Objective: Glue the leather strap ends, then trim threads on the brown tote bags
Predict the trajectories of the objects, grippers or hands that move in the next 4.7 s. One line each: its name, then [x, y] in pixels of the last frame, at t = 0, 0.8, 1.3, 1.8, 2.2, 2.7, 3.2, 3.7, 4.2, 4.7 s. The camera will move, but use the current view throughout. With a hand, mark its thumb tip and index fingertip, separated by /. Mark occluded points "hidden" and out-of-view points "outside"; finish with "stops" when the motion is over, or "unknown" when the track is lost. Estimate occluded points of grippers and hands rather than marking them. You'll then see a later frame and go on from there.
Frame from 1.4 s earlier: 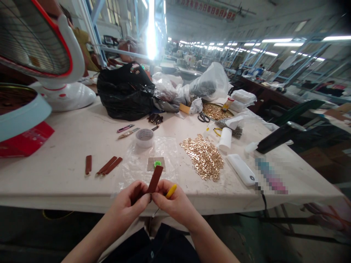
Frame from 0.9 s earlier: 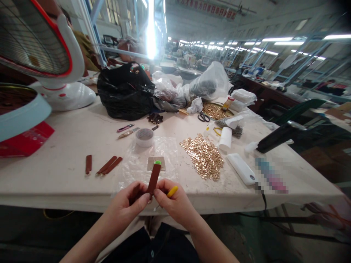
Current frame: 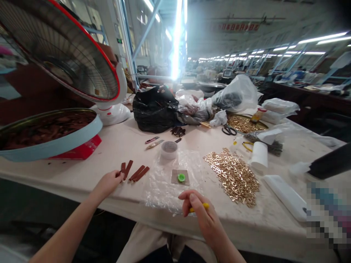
brown leather strap: [123, 169] [124, 164] [125, 161] [176, 186] [167, 192] [167, 199] [177, 198] [179, 204] [174, 192] [173, 195]
yellow-handled awl: [200, 207] [186, 215] [189, 216] [197, 213] [232, 205] [229, 197] [229, 205] [215, 202] [213, 206] [204, 212]
left hand: [124, 174]/[122, 179] [134, 170]/[132, 171] [132, 159]/[130, 166] [179, 182]/[183, 188] [183, 195]/[180, 198] [183, 199]/[177, 196] [193, 201]/[189, 203] [192, 203]/[190, 202] [192, 196]/[187, 198] [188, 197]/[183, 198]
right hand: [191, 194]/[180, 201] [172, 210]/[168, 209] [176, 212]/[171, 212] [184, 205]/[182, 211] [230, 202]/[222, 197] [230, 197]/[227, 195] [212, 202]/[216, 203] [200, 198]/[195, 198] [195, 202]/[198, 202] [192, 201]/[191, 208]

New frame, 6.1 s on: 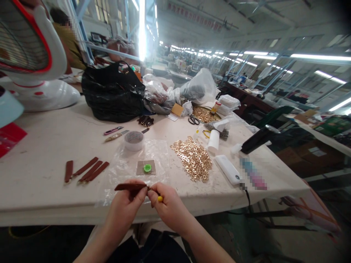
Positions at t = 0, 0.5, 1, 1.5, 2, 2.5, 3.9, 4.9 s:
brown leather strap: [132, 187] [142, 184] [152, 191] [164, 183] [162, 181] [156, 179] [129, 170] [129, 170]
yellow-handled awl: [160, 199] [162, 200] [164, 197] [166, 195] [164, 195] [184, 181] [159, 163] [167, 162]
left hand: [148, 187]/[145, 187] [149, 193]/[149, 191] [149, 199]/[152, 190] [152, 197]/[153, 198] [153, 194]/[151, 199] [149, 188]/[148, 193] [125, 179]/[122, 189] [126, 181]/[124, 189]
right hand: [150, 193]/[151, 203] [148, 199]/[150, 201] [153, 195]/[155, 191] [154, 191]/[155, 194] [155, 189]/[152, 192] [182, 169]/[173, 177] [155, 156]/[153, 163] [164, 153]/[160, 162]

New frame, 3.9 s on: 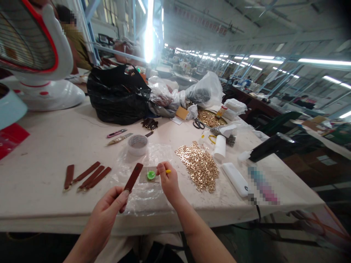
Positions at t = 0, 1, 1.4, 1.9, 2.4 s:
brown leather strap: [133, 180] [133, 180] [142, 182] [143, 186] [149, 191]
yellow-handled awl: [165, 172] [174, 172] [184, 186] [193, 193] [178, 200]
left hand: [129, 191]/[125, 202] [129, 193]/[128, 201] [139, 198]/[137, 205] [139, 201]/[136, 209] [142, 205]/[136, 216]
right hand: [161, 164]/[158, 172] [172, 163]/[166, 172] [187, 171]/[175, 184] [199, 177]/[185, 188] [172, 191]/[163, 193]

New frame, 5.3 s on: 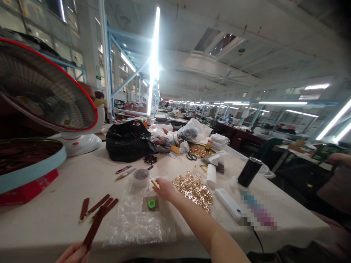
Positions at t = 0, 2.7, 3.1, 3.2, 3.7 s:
white tissue roll: [211, 175] hidden [226, 181] [218, 201] [235, 237]

